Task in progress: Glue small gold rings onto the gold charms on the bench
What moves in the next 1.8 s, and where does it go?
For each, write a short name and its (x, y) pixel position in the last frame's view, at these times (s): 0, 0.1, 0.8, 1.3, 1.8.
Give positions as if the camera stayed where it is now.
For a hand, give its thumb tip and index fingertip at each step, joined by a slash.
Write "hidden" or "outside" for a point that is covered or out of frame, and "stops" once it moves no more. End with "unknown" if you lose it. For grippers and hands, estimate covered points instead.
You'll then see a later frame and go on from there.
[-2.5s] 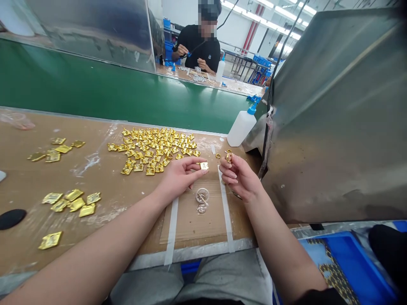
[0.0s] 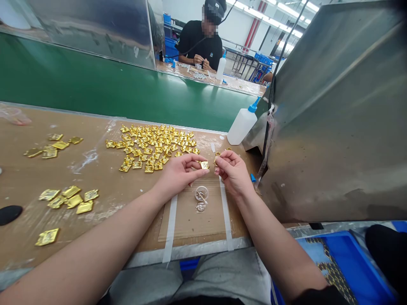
small gold ring: (216, 160) (217, 159) (205, 164) (201, 166) (200, 166)
left hand: (209, 171)/(207, 162) (209, 171)/(206, 162) (208, 172)/(202, 165) (209, 172)/(200, 167) (213, 173)/(199, 167)
right hand: (216, 159)/(220, 158) (217, 158)/(219, 156) (206, 161)/(206, 161) (203, 163)/(203, 164) (201, 163)/(200, 164)

